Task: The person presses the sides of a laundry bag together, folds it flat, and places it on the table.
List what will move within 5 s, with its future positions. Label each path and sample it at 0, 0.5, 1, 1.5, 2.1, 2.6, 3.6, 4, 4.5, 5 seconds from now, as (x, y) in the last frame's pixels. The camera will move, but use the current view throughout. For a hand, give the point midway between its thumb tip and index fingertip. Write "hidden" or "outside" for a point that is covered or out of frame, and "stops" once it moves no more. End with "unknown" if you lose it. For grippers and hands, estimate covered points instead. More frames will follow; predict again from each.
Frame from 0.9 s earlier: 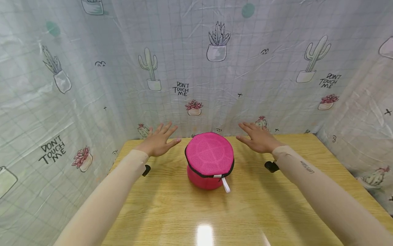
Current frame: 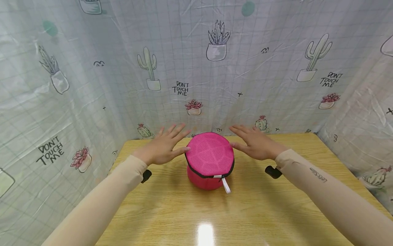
pink mesh laundry bag: (209, 161) (209, 161) (209, 161) (209, 161) (208, 160) (207, 160) hidden hidden (205, 169) (204, 171)
right hand: (229, 136) (223, 142) (217, 148) unknown

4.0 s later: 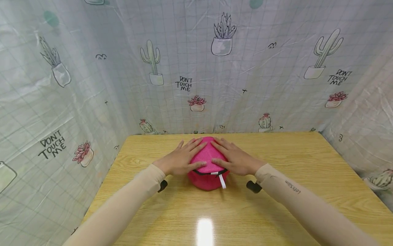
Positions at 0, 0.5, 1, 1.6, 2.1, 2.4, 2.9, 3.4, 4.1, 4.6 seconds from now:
pink mesh laundry bag: hidden (207, 166) (207, 168) (206, 171) (205, 173) (205, 173) (205, 174) (205, 175) (206, 174) (209, 169)

